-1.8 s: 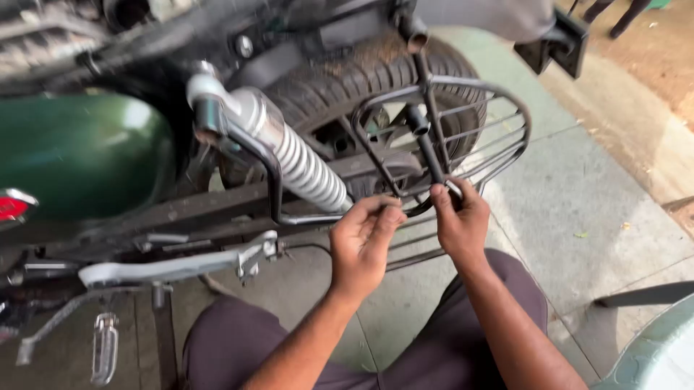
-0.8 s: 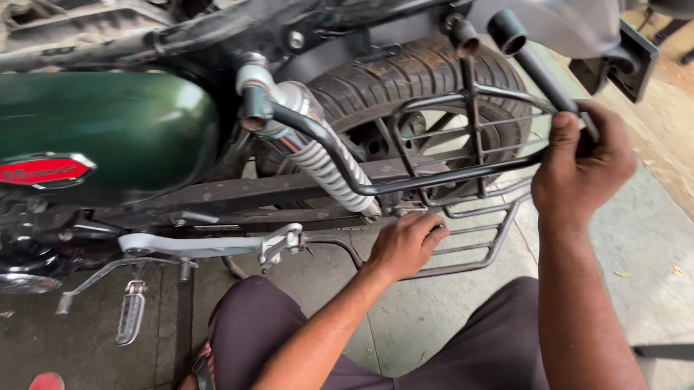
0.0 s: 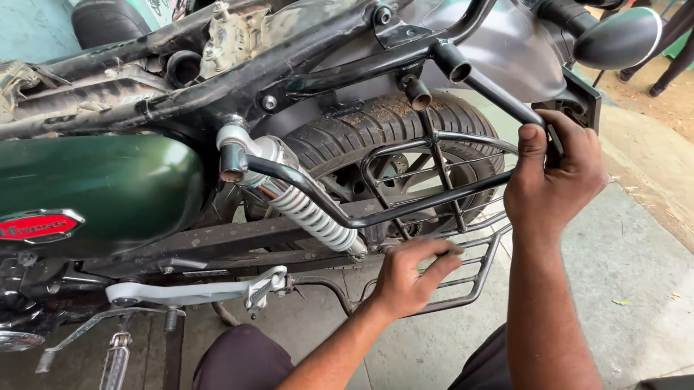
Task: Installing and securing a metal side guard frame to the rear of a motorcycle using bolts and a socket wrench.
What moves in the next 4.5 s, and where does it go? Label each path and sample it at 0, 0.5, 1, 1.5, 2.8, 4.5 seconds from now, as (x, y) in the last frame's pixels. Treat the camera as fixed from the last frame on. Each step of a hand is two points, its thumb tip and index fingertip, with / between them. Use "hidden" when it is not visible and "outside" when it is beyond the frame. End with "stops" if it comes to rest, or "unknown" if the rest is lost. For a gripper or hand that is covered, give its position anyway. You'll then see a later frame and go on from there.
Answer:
black bent tubular guard frame: (428, 202) (437, 191) (374, 237) stops
silver L-shaped Allen key: (555, 141) (546, 138) (611, 168) hidden hidden (577, 192)
dark bolt with washer: (451, 251) (456, 207) (449, 207) (449, 208) hidden hidden
left hand: (457, 260)/(457, 252) (463, 212)/(467, 206) (456, 213)/(461, 206) (455, 214)/(461, 206) (430, 237)/(436, 232) unknown
right hand: (525, 123)/(535, 121) (519, 117)/(533, 112) (593, 155)/(592, 155) (557, 186)/(534, 174) (553, 198)/(533, 200) (579, 201)/(590, 190)

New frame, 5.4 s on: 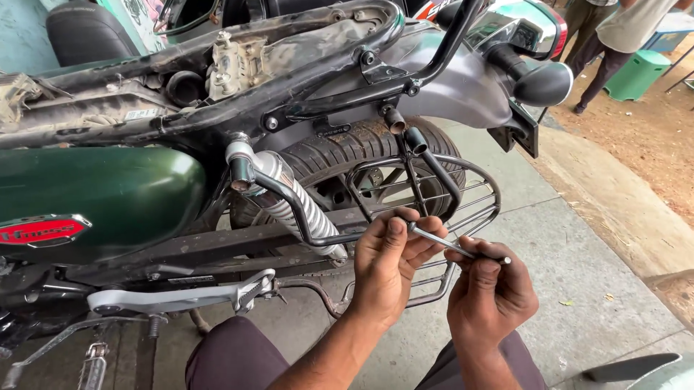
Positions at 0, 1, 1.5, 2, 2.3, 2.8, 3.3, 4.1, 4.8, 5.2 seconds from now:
black bent tubular guard frame: (358, 236) (358, 236) (358, 236) (358, 236) (350, 237) (367, 235) (385, 221) (370, 219) stops
silver L-shaped Allen key: (450, 245) (439, 191) (440, 185) (428, 174) (430, 169) (433, 165) (447, 127) (447, 128) (440, 131) (454, 137)
dark bolt with washer: (410, 226) (418, 150) (415, 148) (412, 147) hidden hidden hidden hidden hidden hidden
left hand: (397, 223)/(415, 218) (414, 156)/(429, 157) (409, 154)/(426, 156) (404, 152)/(423, 159) (426, 191)/(425, 187) (425, 231)/(426, 224) (468, 211)/(463, 204) (458, 199)/(449, 198) (449, 193)/(452, 187) (452, 200)/(456, 192)
right hand: (489, 259)/(483, 246) (457, 204)/(444, 223) (457, 189)/(444, 215) (443, 179)/(441, 208) (451, 173)/(429, 199) (449, 170)/(436, 193) (468, 133)/(453, 160) (469, 130)/(462, 157) (453, 128)/(464, 158) (481, 141)/(466, 152)

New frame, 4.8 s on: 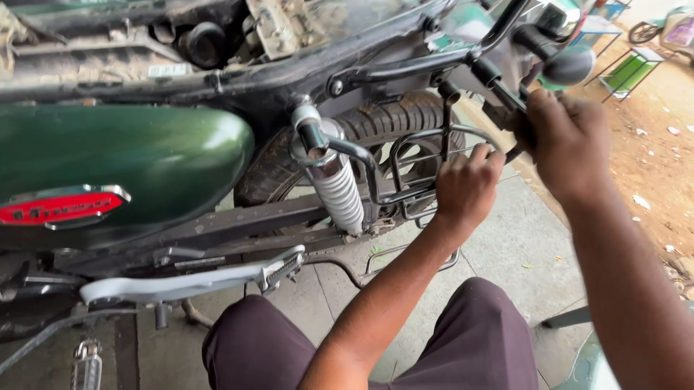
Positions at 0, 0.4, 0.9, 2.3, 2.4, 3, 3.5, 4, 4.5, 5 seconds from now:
black bent tubular guard frame: (421, 188) (420, 189) (398, 177) (405, 178) (406, 176) (408, 183) (408, 181) (403, 183) (403, 173) (399, 182)
silver L-shaped Allen key: (514, 101) (518, 108) (522, 97) (523, 108) (522, 117) (517, 106) (539, 116) (532, 101) (523, 116) (525, 111)
left hand: (490, 165)/(493, 159) (491, 172)/(496, 164) (507, 81)/(538, 78) (509, 80)/(517, 86) (509, 79)/(517, 85) (505, 86)/(512, 92) (512, 85)/(521, 89) (514, 87)/(520, 100) (505, 89)/(523, 95) (508, 82)/(518, 98)
right hand: (532, 98)/(535, 128) (549, 112)/(529, 123) (536, 91)/(514, 123) (529, 105)/(519, 143) (522, 118)/(527, 142) (536, 84)/(531, 120) (539, 104)/(547, 121) (553, 95)/(539, 144) (517, 118)/(531, 136) (559, 100)/(531, 130)

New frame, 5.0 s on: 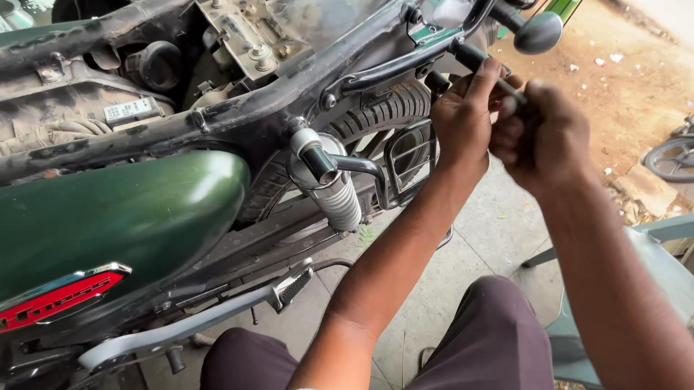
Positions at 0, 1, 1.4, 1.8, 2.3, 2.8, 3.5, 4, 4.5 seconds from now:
silver L-shaped Allen key: (513, 92) (512, 84) (518, 96) (502, 85) (503, 85) (508, 97) (507, 88) (500, 91) (494, 83)
left hand: (492, 64)/(503, 78) (490, 71)/(501, 73) (491, 69)/(500, 76) (484, 71)/(496, 70) (483, 66)/(495, 76) (482, 70)/(493, 73) (478, 68)/(488, 69) stops
right hand: (545, 78)/(521, 110) (508, 116)/(536, 98) (551, 66)/(531, 103) (503, 95)/(518, 127) (494, 121)/(526, 92) (536, 94)/(539, 103) (502, 101)/(510, 105) (512, 83)/(504, 104) (492, 95)/(503, 114)

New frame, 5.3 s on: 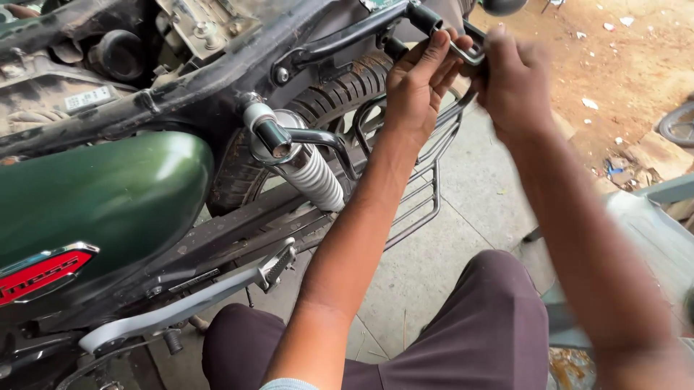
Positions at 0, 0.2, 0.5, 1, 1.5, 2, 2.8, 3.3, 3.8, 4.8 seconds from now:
silver L-shaped Allen key: (468, 58) (465, 55) (460, 51) (497, 43) (427, 279) (388, 273) (427, 270) (475, 289) (393, 252) (415, 257)
dark bolt with wide washer: (646, 294) (646, 294) (646, 294) (646, 294) (646, 294) (660, 304) (577, 315) (484, 311) (380, 273) (400, 277)
left hand: (438, 38)/(451, 35) (439, 34)/(448, 35) (437, 35)/(448, 34) (498, 45)/(504, 56) (430, 286)/(433, 290) (392, 285)/(391, 287) (442, 276)/(434, 279) (494, 299)/(487, 299) (407, 256)/(404, 281) (429, 256)/(420, 277)
right hand: (463, 45)/(481, 67) (483, 29)/(475, 64) (468, 51)/(492, 76) (522, 76)/(487, 118) outside (682, 295)/(693, 296) (676, 298)/(654, 288) (591, 294)/(572, 278) outside outside

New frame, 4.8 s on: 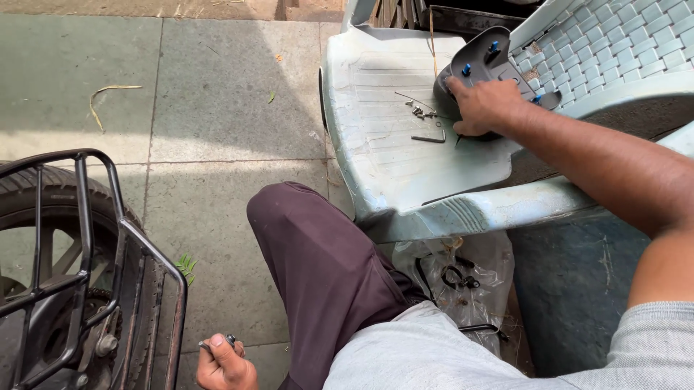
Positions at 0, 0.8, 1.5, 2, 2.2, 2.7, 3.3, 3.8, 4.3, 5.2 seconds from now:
silver L-shaped Allen key: (205, 347) outside outside (178, 338) (115, 347) outside outside outside outside outside
dark bolt with wide washer: (231, 340) outside outside outside outside outside outside outside outside outside
left hand: (213, 335)/(234, 345) outside outside outside outside outside outside outside outside outside
right hand: (460, 124)/(452, 78) outside outside (202, 318)/(197, 327) (145, 328)/(134, 331) (56, 367)/(53, 366) outside outside outside outside

